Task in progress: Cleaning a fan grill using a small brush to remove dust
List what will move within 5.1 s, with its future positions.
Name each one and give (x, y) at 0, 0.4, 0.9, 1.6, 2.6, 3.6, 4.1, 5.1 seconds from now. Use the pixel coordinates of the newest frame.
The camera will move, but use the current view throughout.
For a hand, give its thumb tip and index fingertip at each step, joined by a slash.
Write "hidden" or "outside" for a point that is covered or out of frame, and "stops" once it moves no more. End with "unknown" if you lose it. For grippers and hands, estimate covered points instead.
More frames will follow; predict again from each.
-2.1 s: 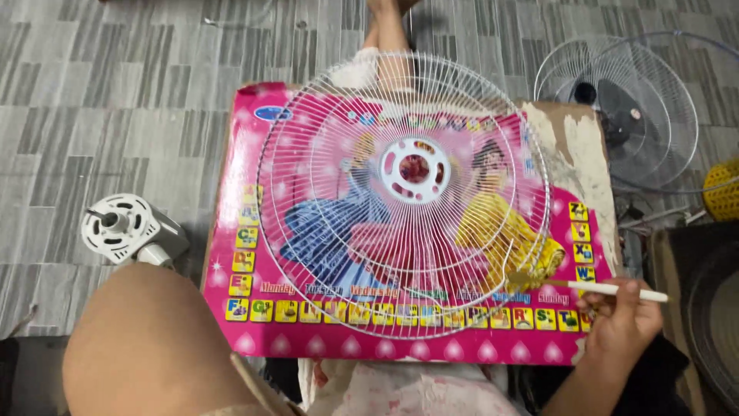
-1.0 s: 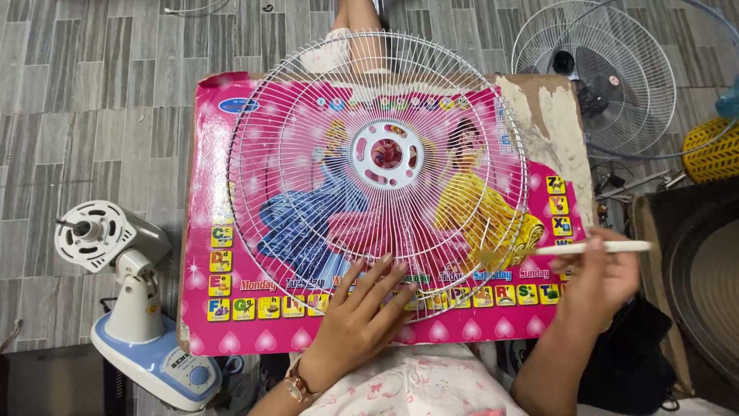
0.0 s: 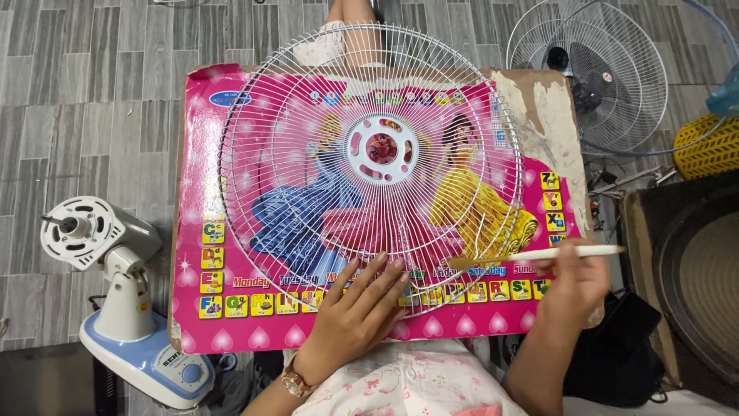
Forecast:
white wire fan grill: (376, 163) (376, 162) (375, 163) (373, 161) (375, 161) (391, 177) stops
small white-handled brush: (536, 255) (500, 268) (557, 267) (478, 295) (608, 250) (518, 254) (586, 263) (529, 261)
left hand: (404, 303)/(407, 271) (402, 303)/(406, 272) (404, 304)/(407, 271) (401, 302)/(406, 270) (384, 310)/(382, 265) (352, 323)/(379, 277) (351, 321)/(382, 279) (405, 324)/(414, 294)
right hand: (559, 247)/(556, 246) (536, 262)/(543, 258) (583, 261)/(582, 263) (504, 287)/(504, 278) (663, 265)/(654, 251) (565, 265)/(552, 257) (644, 270)/(629, 264) (574, 252)/(570, 249)

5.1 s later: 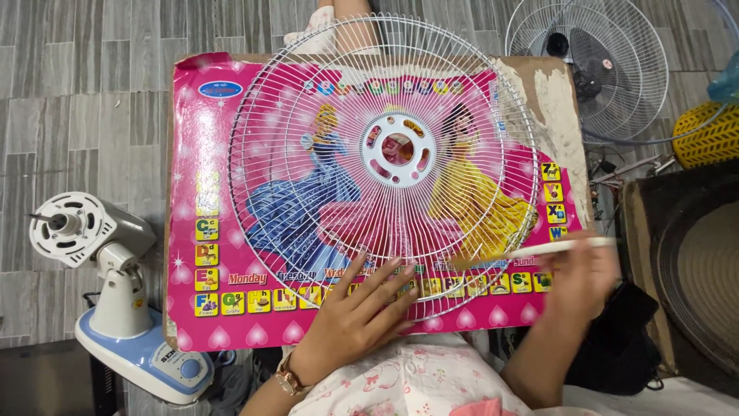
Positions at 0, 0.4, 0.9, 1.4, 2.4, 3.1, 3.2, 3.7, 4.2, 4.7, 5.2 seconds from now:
small white-handled brush: (532, 251) (521, 254) (538, 254) (579, 245) (522, 279) (514, 300) (510, 307) (445, 312) (517, 288) (485, 300) (472, 313)
left hand: (410, 317)/(419, 287) (401, 300)/(396, 286) (399, 300)/(393, 290) (397, 303)/(398, 290) (398, 304)/(399, 289) (399, 304)/(399, 290) (399, 304)/(399, 289) (403, 310)/(399, 288) (406, 310)/(397, 291) (406, 312)/(398, 289) (402, 307)/(399, 286)
right hand: (579, 241)/(574, 238) (576, 265)/(576, 258) (595, 247)/(586, 251) (627, 251)/(614, 251) (575, 258)/(572, 250) (551, 296)/(563, 286) (543, 303)/(554, 291) (468, 317)/(488, 310) (549, 290)/(569, 279) (511, 301)/(527, 293) (502, 317)/(515, 319)

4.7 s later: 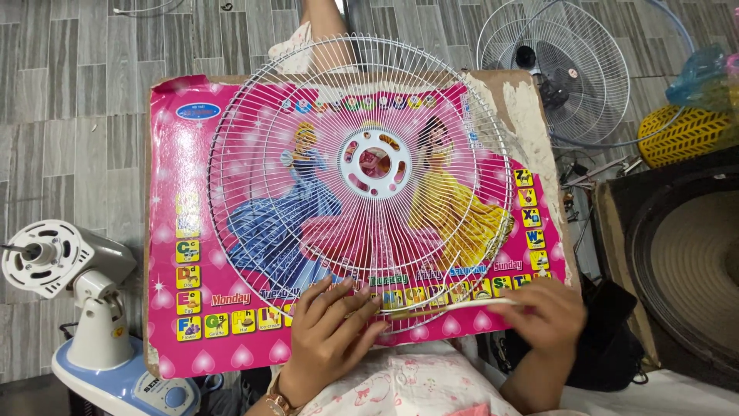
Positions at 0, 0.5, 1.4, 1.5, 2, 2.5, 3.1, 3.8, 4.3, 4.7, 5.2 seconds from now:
small white-handled brush: (464, 305) (452, 319) (425, 341) (427, 340) (411, 342) (420, 341) (522, 288) (456, 318) (551, 273) (451, 312) (549, 277)
left hand: (387, 323)/(377, 300) (383, 318)/(378, 298) (360, 306)/(358, 289) (360, 308)/(358, 288) (361, 306)/(358, 287) (361, 301)/(357, 282) (372, 310)/(363, 288) (369, 306)/(364, 288) (366, 306)/(363, 286) (377, 313)/(376, 293) (385, 319)/(390, 295)
right hand: (489, 305)/(503, 296) (481, 321)/(493, 322) (450, 357)/(456, 365) (450, 365)/(452, 361) (400, 346)/(408, 345) (419, 345)/(425, 346) (532, 298)/(541, 285) (474, 327)/(477, 313) (577, 275)/(577, 271) (472, 302)/(469, 292) (574, 273)/(571, 269)

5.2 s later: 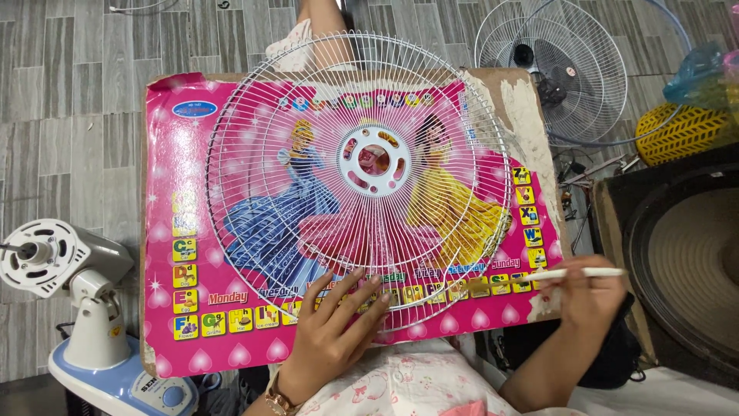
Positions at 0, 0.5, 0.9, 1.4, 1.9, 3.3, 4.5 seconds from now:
small white-handled brush: (547, 275) (571, 260) (556, 261) (482, 286) (510, 264) (526, 246) (517, 248)
left hand: (384, 318)/(389, 294) (391, 331)/(407, 303) (387, 345)/(393, 318) (393, 328)/(392, 308) (389, 322)/(392, 306) stops
right hand: (573, 271)/(570, 267) (615, 262)/(593, 256) (596, 257)/(578, 253) (514, 277)/(499, 271) (535, 255)/(541, 249) (552, 241)/(556, 237) (551, 241)/(551, 238)

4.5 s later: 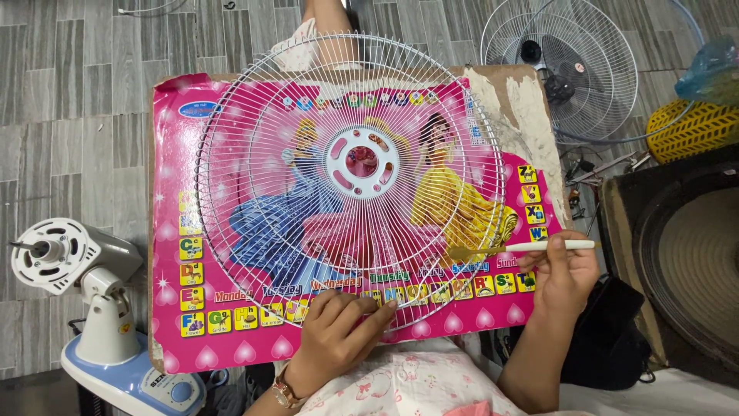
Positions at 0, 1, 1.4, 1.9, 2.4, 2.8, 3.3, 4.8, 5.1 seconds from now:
small white-handled brush: (522, 247) (520, 259) (529, 262) (536, 261) (487, 296) (423, 335) (475, 300) (438, 299) (489, 279)
left hand: (391, 319)/(393, 302) (391, 320)/(393, 302) (392, 320)/(395, 301) (392, 319)/(395, 301) (391, 321)/(394, 302) (400, 341)/(394, 301) (401, 335)/(393, 302) (398, 331)/(392, 299) (391, 317)/(392, 299)
right hand: (557, 240)/(557, 237) (562, 252)/(559, 251) (569, 256)/(564, 256) (575, 258)/(566, 258) (511, 293)/(507, 287) (432, 341)/(433, 332) (492, 300)/(489, 292) (453, 301)/(453, 293) (512, 274)/(511, 268)

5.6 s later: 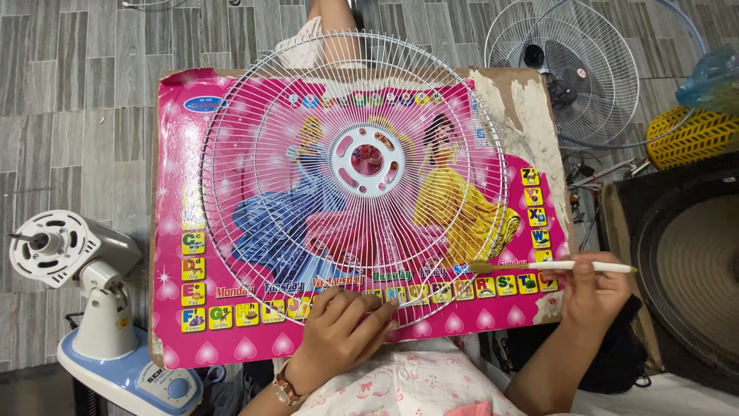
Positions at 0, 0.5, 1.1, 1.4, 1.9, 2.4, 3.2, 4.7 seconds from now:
small white-handled brush: (553, 266) (443, 306) (502, 273) (543, 261) (597, 273) (489, 296) (566, 253) (499, 276)
left hand: (393, 318)/(395, 299) (402, 336)/(395, 299) (401, 328)/(393, 298) (401, 327)/(392, 300) (387, 341)/(376, 315) (391, 336)/(398, 298) (391, 322)/(386, 287) (395, 343)/(381, 295)
right hand: (586, 263)/(582, 261) (459, 303)/(463, 295) (528, 268)/(530, 261) (574, 259)/(575, 254) (643, 278)/(615, 270) (499, 297)/(499, 286) (577, 249)/(575, 249) (517, 275)/(507, 271)

